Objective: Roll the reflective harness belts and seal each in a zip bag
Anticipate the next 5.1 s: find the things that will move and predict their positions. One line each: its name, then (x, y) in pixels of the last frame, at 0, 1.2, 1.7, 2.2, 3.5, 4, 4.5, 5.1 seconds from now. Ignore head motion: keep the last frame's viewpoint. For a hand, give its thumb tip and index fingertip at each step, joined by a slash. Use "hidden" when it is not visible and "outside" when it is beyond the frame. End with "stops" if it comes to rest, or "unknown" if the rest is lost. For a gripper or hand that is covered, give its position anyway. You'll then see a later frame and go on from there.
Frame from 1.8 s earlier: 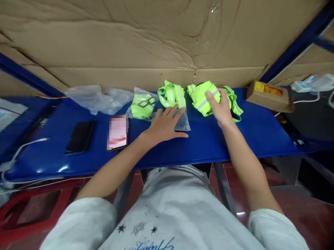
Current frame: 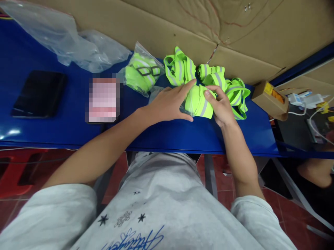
neon green reflective harness belt: (199, 102) (195, 111) (195, 104) (194, 102) (187, 102) (180, 100) (155, 106) (167, 116)
clear zip bag: (163, 99) (162, 105) (161, 102) (159, 102) (155, 92) (149, 88) (155, 106) (169, 115)
left hand: (190, 120)/(197, 81) (192, 127)/(199, 92) (194, 124)/(197, 82) (195, 116)/(193, 78) (190, 111)/(199, 79) (184, 108)/(192, 74) (200, 114)/(224, 95) (179, 119)/(170, 100)
right hand: (203, 91)/(201, 90) (192, 101)/(193, 93) (197, 103)/(196, 91) (193, 108)/(192, 91) (186, 109)/(187, 96) (183, 112)/(182, 103) (183, 128)/(177, 115) (183, 109)/(180, 107)

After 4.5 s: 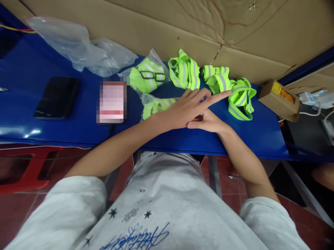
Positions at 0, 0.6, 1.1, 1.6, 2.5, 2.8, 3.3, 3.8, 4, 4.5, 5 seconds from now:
neon green reflective harness belt: (159, 107) (171, 117) (184, 120) (187, 119) (184, 114) (187, 113) (187, 114) (189, 119) (190, 120) (191, 123) (192, 128)
clear zip bag: (159, 107) (172, 116) (187, 116) (188, 113) (184, 109) (188, 109) (188, 109) (190, 114) (191, 115) (191, 118) (192, 124)
left hand: (203, 114)/(228, 95) (183, 119)/(174, 101) (194, 127)/(196, 102) (198, 84)/(197, 96) (181, 73)/(187, 83) (182, 75)/(187, 82) (180, 75)/(187, 80) (186, 79)/(194, 84) (187, 80)/(194, 85) (195, 89)/(199, 90) (199, 95)/(202, 97)
right hand: (187, 128)/(181, 115) (186, 110)/(184, 107) (205, 94)/(194, 97) (207, 100)/(208, 106) (204, 97)/(204, 98) (208, 94)/(208, 96) (207, 93)/(208, 96) (207, 93)/(208, 98) (205, 96)/(206, 100) (202, 101)/(206, 103) (200, 104)/(205, 107)

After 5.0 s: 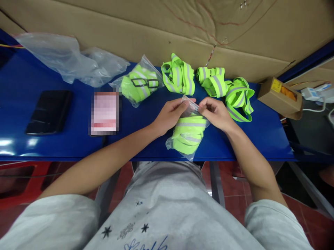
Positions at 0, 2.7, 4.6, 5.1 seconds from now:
neon green reflective harness belt: (188, 134) (161, 79) stops
clear zip bag: (188, 129) (162, 70) stops
neon green reflective harness belt: (212, 81) (212, 81) (233, 113) (226, 116)
clear empty plastic bag: (52, 52) (49, 50) (86, 61) (86, 61)
left hand: (192, 101)/(197, 102) (126, 61)/(113, 65) (183, 130)/(183, 98) (177, 132)/(183, 126)
right hand: (195, 109)/(200, 112) (200, 101)/(197, 101) unknown

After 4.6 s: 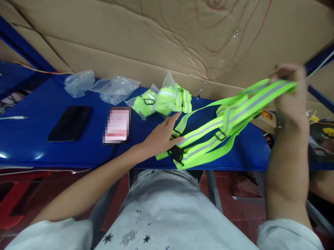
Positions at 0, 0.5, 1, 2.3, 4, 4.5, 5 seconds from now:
neon green reflective harness belt: (222, 126) (217, 129) (219, 132) (226, 131) (192, 123) (202, 113) (198, 127)
left hand: (183, 140)/(183, 115) (178, 142)/(183, 137) (181, 151)/(184, 147) (159, 124)/(159, 111) unknown

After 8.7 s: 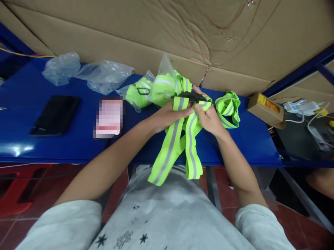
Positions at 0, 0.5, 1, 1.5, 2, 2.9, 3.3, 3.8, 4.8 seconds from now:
neon green reflective harness belt: (182, 135) (182, 142) (185, 128) (183, 131) (185, 131) (186, 132) (186, 130) (200, 119) (211, 120)
left hand: (196, 110)/(198, 105) (198, 123)/(198, 117) (201, 128)/(205, 124) (199, 132)/(203, 127) (200, 129)/(204, 124) (202, 132)/(203, 125) (196, 133)/(201, 126) (204, 144)/(210, 137) (205, 117)/(204, 121)

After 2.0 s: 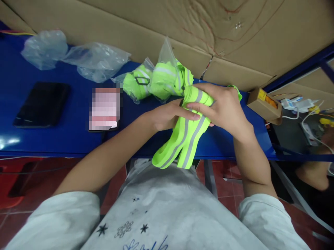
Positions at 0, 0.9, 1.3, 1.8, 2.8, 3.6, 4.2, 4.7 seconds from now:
neon green reflective harness belt: (189, 125) (189, 125) (189, 124) (204, 112) (217, 113) (205, 101) (200, 116) (198, 100)
left hand: (205, 122)/(208, 117) (206, 126)/(206, 118) (199, 127)/(204, 120) (208, 138)/(214, 131) (213, 110)/(209, 115) (217, 121)/(217, 117) (214, 126)/(215, 120) (209, 116)/(212, 110)
right hand: (185, 106)/(187, 94) (187, 114)/(183, 101) (184, 112)/(181, 95) (210, 85)/(202, 97) (217, 93)/(222, 67) (196, 94)/(198, 69) (196, 85)/(193, 96) (189, 98)/(190, 73)

